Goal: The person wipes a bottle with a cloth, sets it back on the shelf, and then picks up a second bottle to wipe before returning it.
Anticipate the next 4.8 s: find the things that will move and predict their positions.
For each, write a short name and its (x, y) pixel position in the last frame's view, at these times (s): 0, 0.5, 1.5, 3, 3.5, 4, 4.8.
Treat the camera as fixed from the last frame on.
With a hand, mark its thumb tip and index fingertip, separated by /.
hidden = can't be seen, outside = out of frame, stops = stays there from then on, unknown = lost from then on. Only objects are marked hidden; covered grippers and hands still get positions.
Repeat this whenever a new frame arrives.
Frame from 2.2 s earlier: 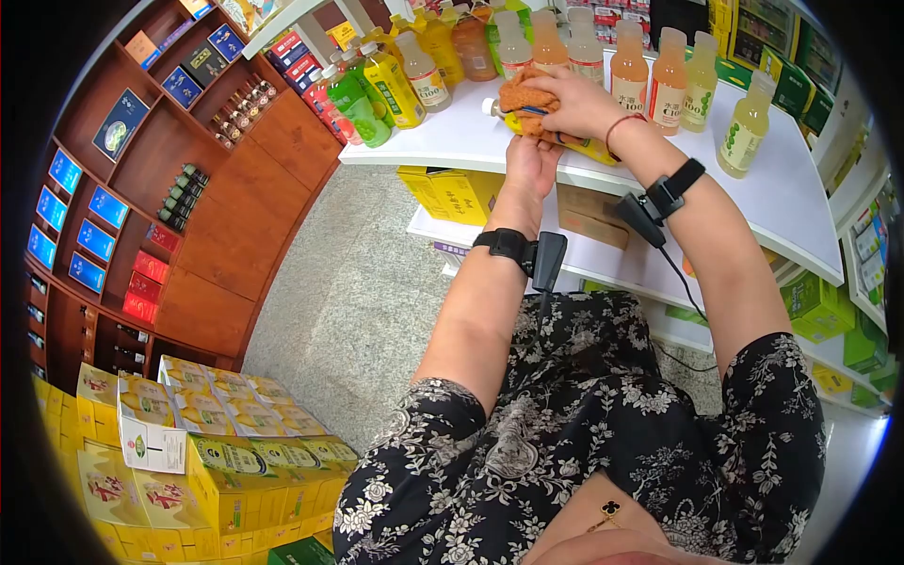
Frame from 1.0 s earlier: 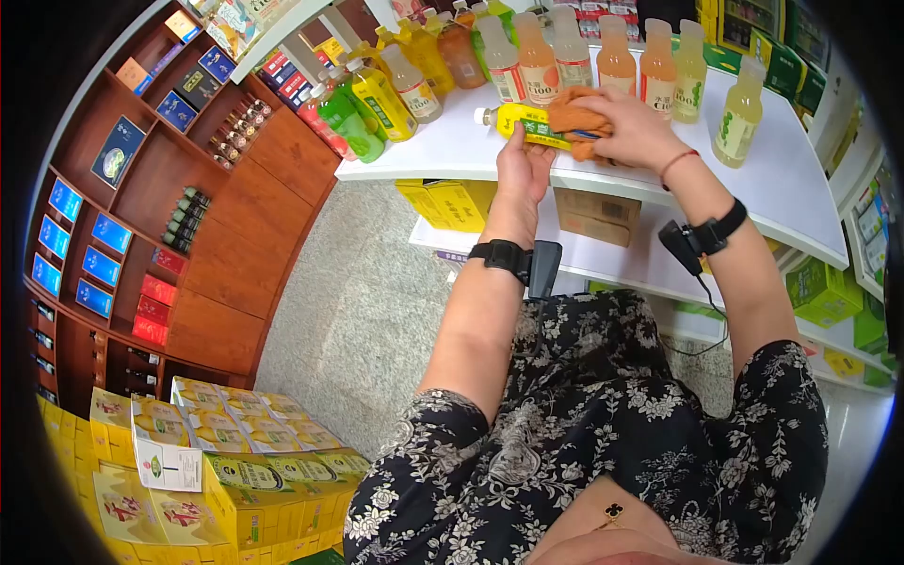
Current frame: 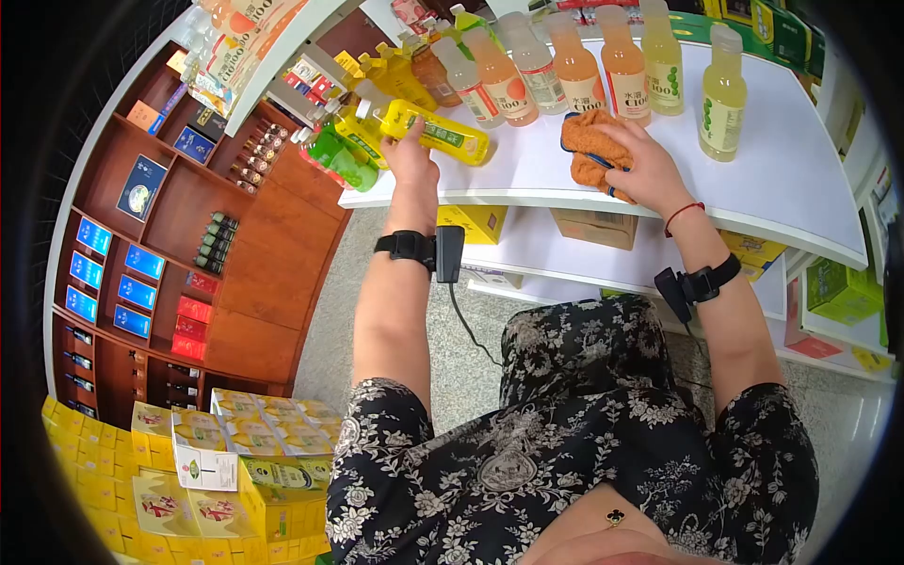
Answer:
orange cloth with blue trim: (595, 153) (593, 153) (590, 152) (592, 155) (594, 153) (553, 121) (543, 151)
yellow drink bottle with green label: (431, 131) (508, 90) (513, 82) stops
cloudy white C100 drink bottle: (376, 97) (376, 97) (390, 120) (478, 141) (490, 133) (492, 131) (467, 137)
left hand: (420, 121)/(399, 120) (515, 83)/(478, 68) (373, 91)/(338, 85) (457, 91)/(437, 82) (515, 151)/(491, 126) (518, 145)/(506, 129) (483, 136)/(501, 123)
right hand: (613, 172)/(598, 128) (611, 173)/(598, 129) (613, 174)/(595, 130) (610, 173)/(599, 128) (608, 171)/(598, 126) (556, 128)/(554, 80) (551, 170)/(541, 119)

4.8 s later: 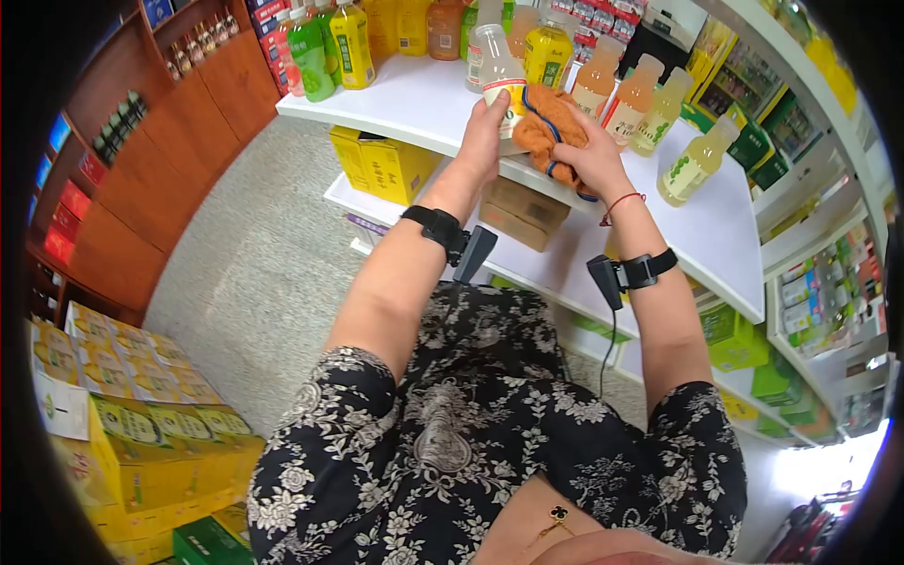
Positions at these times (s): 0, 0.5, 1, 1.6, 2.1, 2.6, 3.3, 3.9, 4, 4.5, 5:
orange cloth with blue trim: (551, 131) (528, 123) (530, 116) (473, 213) (536, 120) (520, 187) (499, 205) (488, 231) (489, 232) (501, 206) (498, 207)
cloudy white C100 drink bottle: (501, 85) (488, 79) (515, 151) (446, 218) (507, 165) (493, 204) (472, 216) (441, 212) (442, 215) (470, 222) (463, 226)
left hand: (504, 93)/(517, 92) (488, 96)/(513, 92) (494, 123)/(523, 120) (430, 202)/(461, 194) (490, 146)/(518, 145) (476, 184)/(502, 181) (453, 194)/(474, 188) (423, 193)/(454, 185) (425, 197)/(456, 191) (454, 198)/(481, 195) (452, 200)/(476, 197)
right hand: (555, 149)/(560, 105) (534, 133)/(536, 88) (534, 129)/(535, 85) (477, 221)/(473, 188) (538, 129)/(534, 98) (523, 193)/(515, 159) (500, 210)/(498, 176) (495, 240)/(482, 204) (494, 243)/(482, 207) (504, 214)/(497, 178) (496, 209)/(487, 180)

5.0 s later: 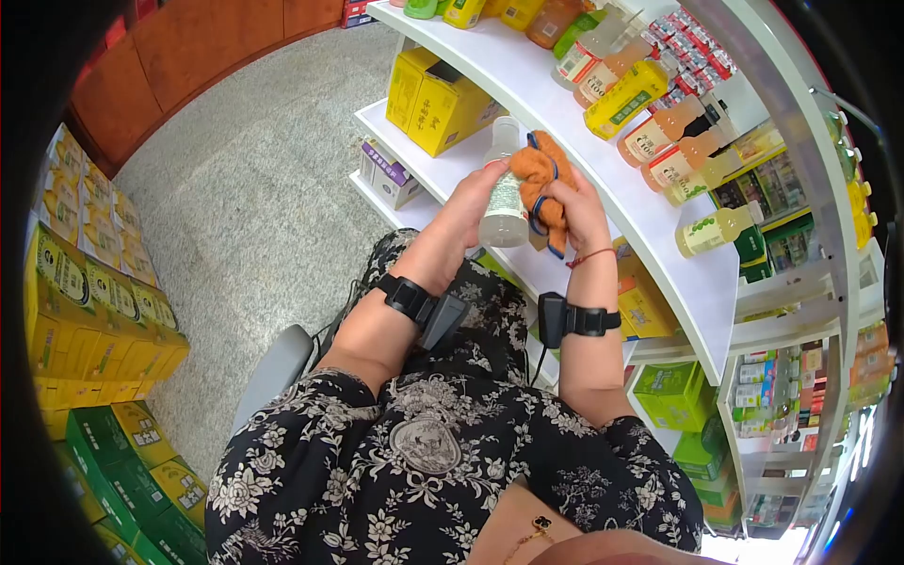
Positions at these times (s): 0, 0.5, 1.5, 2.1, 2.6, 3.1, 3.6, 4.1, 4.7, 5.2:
orange cloth with blue trim: (544, 186) (534, 204) (530, 204) (558, 188) (539, 194) (535, 207) (552, 190) (611, 167) stops
cloudy white C100 drink bottle: (504, 189) (495, 185) (482, 175) (523, 200) (496, 182) (484, 172) (511, 188) (559, 51) (579, 61) (576, 71)
left hand: (508, 159)/(527, 168) (493, 151)/(514, 159) (477, 139)/(501, 149) (517, 161)/(538, 172) (485, 140)/(518, 152) (475, 139)/(496, 149) (515, 149)/(529, 158) (585, 41)/(567, 20) (602, 74)/(585, 40) (520, 4)/outside
right hand: (545, 187)/(542, 158) (540, 211)/(532, 182) (535, 215)/(530, 181) (563, 192)/(560, 164) (546, 205)/(542, 168) (544, 215)/(537, 179) (555, 199)/(555, 166) (627, 171)/(640, 147) (623, 172)/(636, 151) (621, 179)/(635, 154)

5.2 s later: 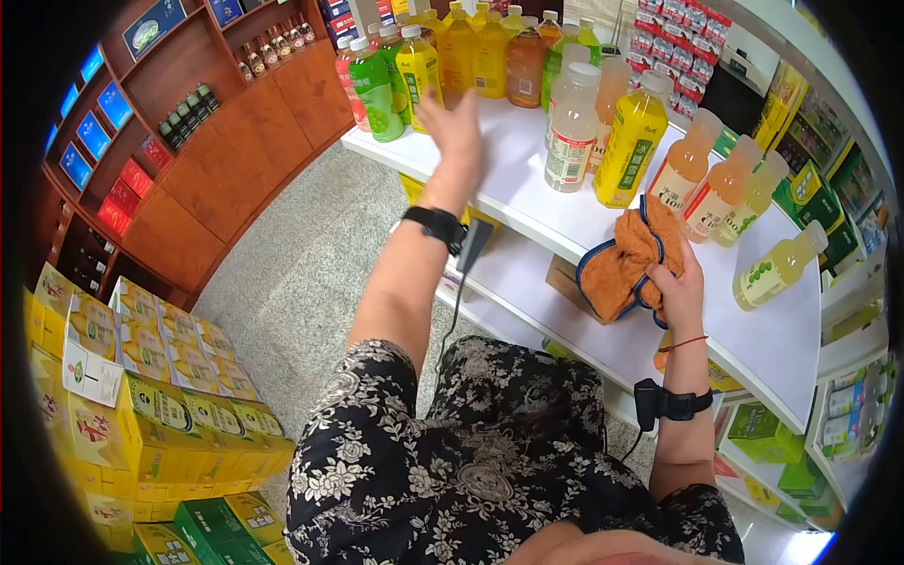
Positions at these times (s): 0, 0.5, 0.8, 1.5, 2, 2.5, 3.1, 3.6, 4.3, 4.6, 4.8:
orange cloth with blue trim: (631, 261) (633, 262) (630, 265) (641, 263) (556, 316) (553, 280) (542, 319) (536, 309) (545, 300) (539, 332) (547, 297)
yellow drink bottle with green label: (420, 78) (418, 79) (430, 98) (573, 274) (529, 310) (541, 333) (503, 307) (504, 311) (514, 311) (493, 305) (519, 314)
left hand: (477, 91)/(430, 86) (437, 92)/(402, 95) (447, 105)/(419, 111) (575, 272)/(587, 268) (505, 288)/(548, 280) (515, 310)/(549, 304) (486, 293)/(516, 285) (494, 290)/(522, 283) (506, 294)/(525, 298) (484, 286)/(510, 281) (503, 297)/(525, 293)
right hand: (650, 267)/(663, 223) (648, 271)/(662, 227) (649, 270)/(661, 228) (651, 261)/(660, 222) (557, 337)/(567, 288) (550, 294)/(565, 246) (541, 338)/(547, 293) (531, 317)/(538, 278) (539, 303)/(540, 271) (534, 337)/(537, 300) (538, 305)/(548, 265)

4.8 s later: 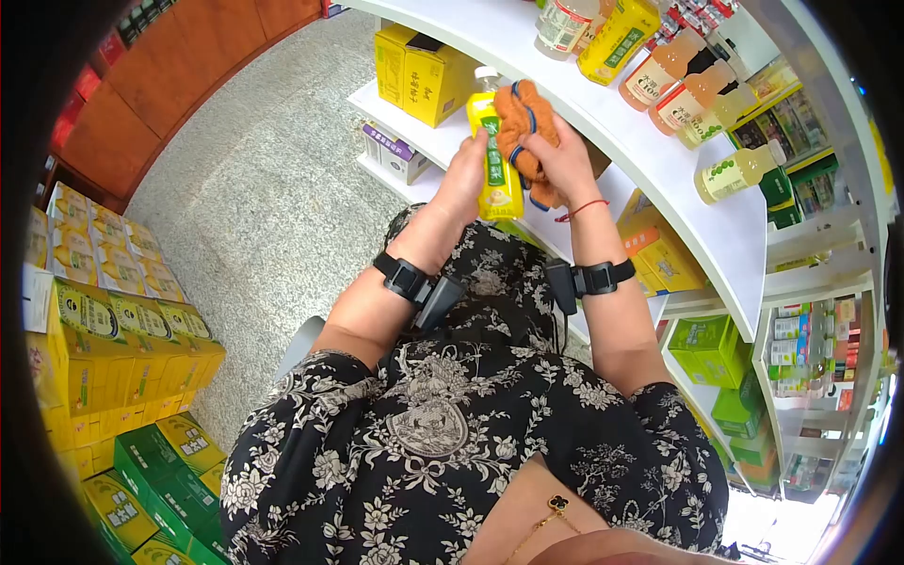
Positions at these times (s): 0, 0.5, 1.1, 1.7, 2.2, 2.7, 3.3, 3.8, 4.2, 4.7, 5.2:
orange cloth with blue trim: (527, 134) (529, 165) (544, 132) (533, 155) (531, 161) (541, 130) (526, 181) (542, 128) (529, 179) (534, 129) (526, 177)
yellow drink bottle with green label: (494, 150) (489, 144) (510, 158) (498, 149) (494, 149) (511, 159) (484, 145) (508, 174) (482, 148) (507, 167) (485, 151)
left hand: (481, 131)/(500, 135) (487, 123)/(500, 124) (494, 131)/(512, 134) (485, 121)/(502, 121) (490, 119)/(499, 121) (489, 120)/(511, 117) (467, 117)/(489, 112) (507, 143)/(519, 140) (473, 116)/(492, 112) (495, 135)/(510, 139) (473, 118)/(493, 116)
right hand: (521, 135)/(529, 109) (527, 175)/(531, 141) (538, 137)/(545, 110) (528, 168)/(540, 132) (529, 172)/(540, 134) (534, 138)/(546, 106) (523, 201)/(534, 157) (537, 139)/(551, 109) (528, 195)/(536, 152) (528, 133)/(542, 108) (521, 190)/(529, 152)

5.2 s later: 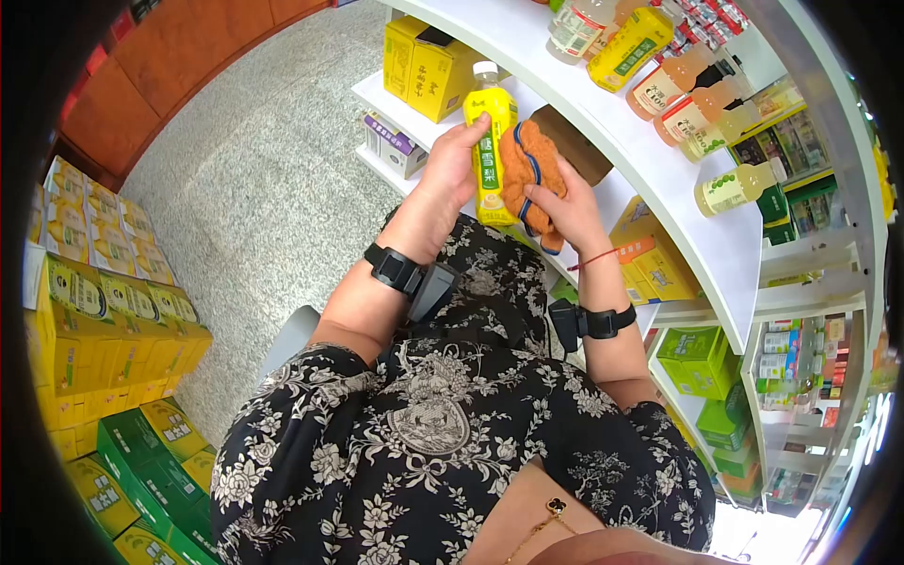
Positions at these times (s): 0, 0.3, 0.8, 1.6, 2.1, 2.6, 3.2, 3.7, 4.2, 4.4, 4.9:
orange cloth with blue trim: (531, 178) (555, 128) (523, 182) (542, 147) (532, 164) (543, 145) (543, 137) (526, 177) (537, 132) (527, 141) (555, 155)
yellow drink bottle with green label: (492, 148) (516, 177) (482, 148) (506, 167) (493, 155) (511, 164) (515, 175) (484, 157) (509, 181) (498, 166) (494, 56)
left hand: (483, 115)/(502, 115) (522, 141)/(508, 139) (482, 114)/(488, 111) (501, 128)/(513, 130) (485, 113)/(500, 114) (502, 127)/(514, 117) (506, 132)/(520, 132) (479, 114)/(490, 112) (506, 135)/(519, 131) (496, 120)/(509, 118) (499, 15)/(500, 17)
right hand: (526, 190)/(536, 153) (552, 130)/(562, 103) (519, 197)/(528, 154) (536, 156)/(547, 122) (523, 177)/(536, 142) (537, 158)/(548, 121) (536, 144)/(546, 114) (521, 191)/(528, 152) (532, 134)/(540, 111) (525, 151)/(536, 120) (558, 171)/(561, 130)

